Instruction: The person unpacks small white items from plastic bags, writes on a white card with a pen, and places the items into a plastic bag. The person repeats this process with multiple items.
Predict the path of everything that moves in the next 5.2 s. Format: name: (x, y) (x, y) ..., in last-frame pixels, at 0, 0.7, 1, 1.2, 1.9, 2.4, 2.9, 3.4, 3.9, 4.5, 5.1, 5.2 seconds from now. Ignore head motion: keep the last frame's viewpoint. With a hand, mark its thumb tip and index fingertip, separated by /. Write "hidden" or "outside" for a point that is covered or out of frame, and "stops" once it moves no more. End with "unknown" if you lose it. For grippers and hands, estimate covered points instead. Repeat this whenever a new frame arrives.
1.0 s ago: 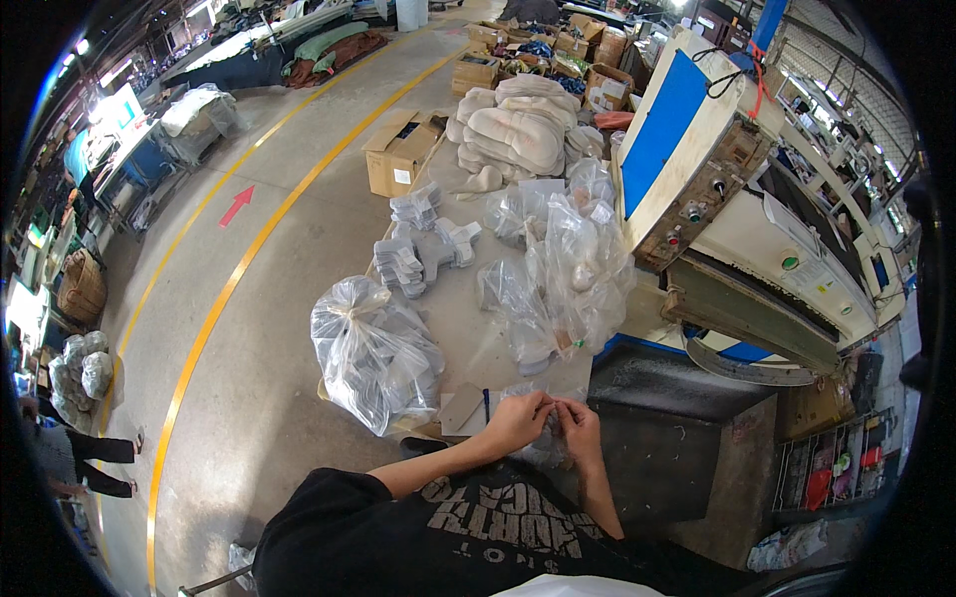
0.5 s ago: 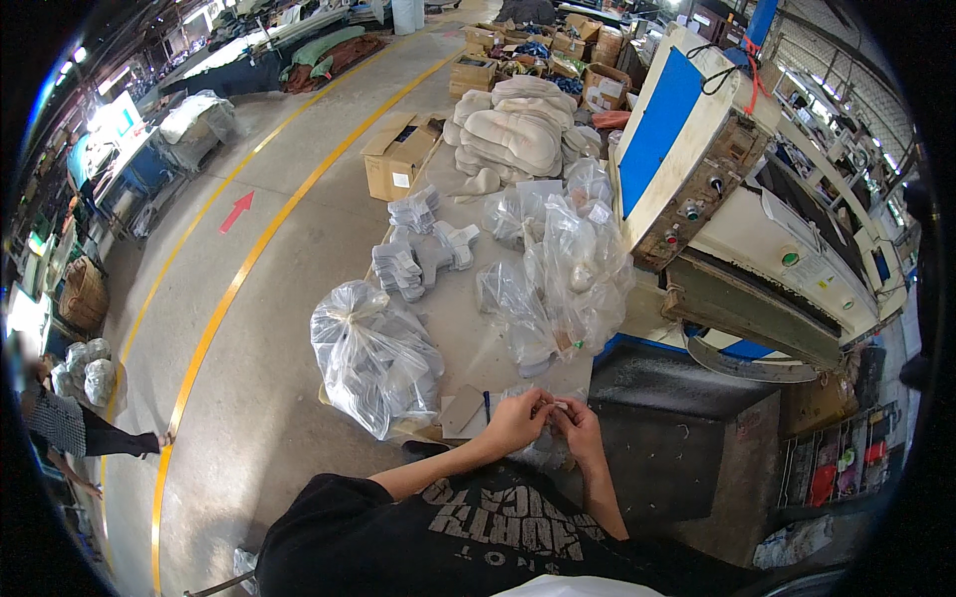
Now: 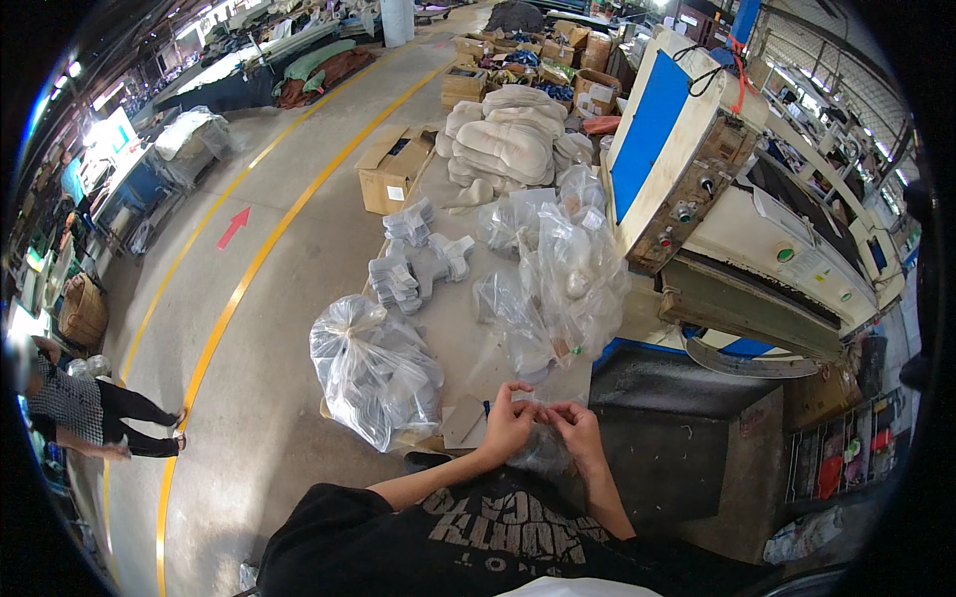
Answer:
left hand: (537, 405)/(530, 388) (545, 409)/(548, 392) (545, 420)/(543, 406) (542, 421)/(539, 411) (544, 418)/(541, 409) (541, 424)/(537, 413) (539, 421)/(535, 411) (537, 420)/(534, 410) (536, 421)/(531, 415) (528, 419)/(525, 416) stops
right hand: (548, 411)/(546, 410) (541, 414)/(545, 412) (553, 407)/(550, 414) (558, 408)/(555, 411) (555, 419)/(551, 413) (550, 423)/(552, 414) (548, 422)/(553, 418) (546, 420)/(553, 415) (548, 421)/(552, 417) (549, 425)/(552, 421) (556, 427)/(559, 424) (556, 427)/(561, 425)

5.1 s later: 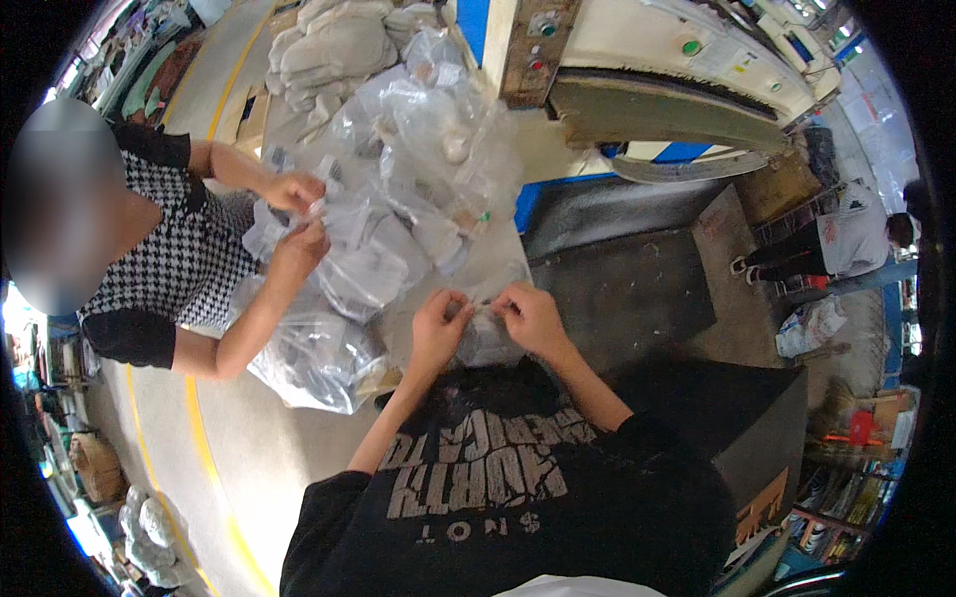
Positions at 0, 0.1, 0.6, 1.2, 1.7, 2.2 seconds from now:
small plastic bag of white items: (484, 331) (486, 333) (479, 332) (517, 305) (664, 508) (611, 550)
left hand: (469, 306)/(462, 304) (470, 307)/(462, 303) (456, 310)/(452, 305) (430, 330)/(428, 300) stops
right hand: (500, 309)/(502, 305) (500, 309)/(504, 305) (481, 312)/(489, 303) (529, 309)/(532, 307) (665, 522)/(661, 523) (640, 539)/(643, 537)

